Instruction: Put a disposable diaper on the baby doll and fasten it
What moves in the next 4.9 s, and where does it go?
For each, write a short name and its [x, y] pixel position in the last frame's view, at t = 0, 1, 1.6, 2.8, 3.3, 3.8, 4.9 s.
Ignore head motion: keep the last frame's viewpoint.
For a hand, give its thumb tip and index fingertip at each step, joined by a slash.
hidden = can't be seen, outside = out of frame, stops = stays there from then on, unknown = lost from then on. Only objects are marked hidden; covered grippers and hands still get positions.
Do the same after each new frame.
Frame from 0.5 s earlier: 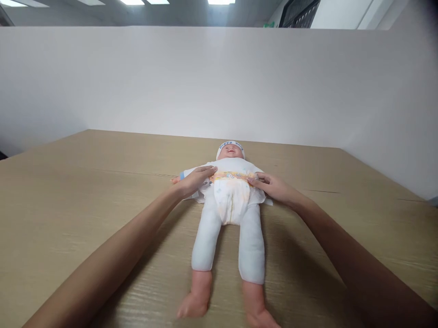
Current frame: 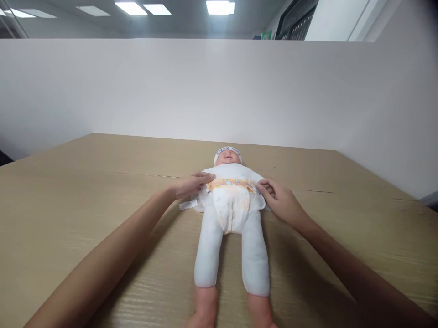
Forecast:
white disposable diaper: [231, 204] [232, 215] [232, 218] [232, 219] [233, 220] [234, 215] [231, 216]
left hand: [219, 177]/[217, 187] [265, 207]/[258, 198] [261, 206]/[259, 180] [264, 204]/[260, 186] [263, 204]/[260, 187] [267, 205]/[266, 178] [194, 191]/[186, 201]
right hand: [258, 187]/[257, 190] [271, 201]/[278, 211] [246, 186]/[256, 196] unknown

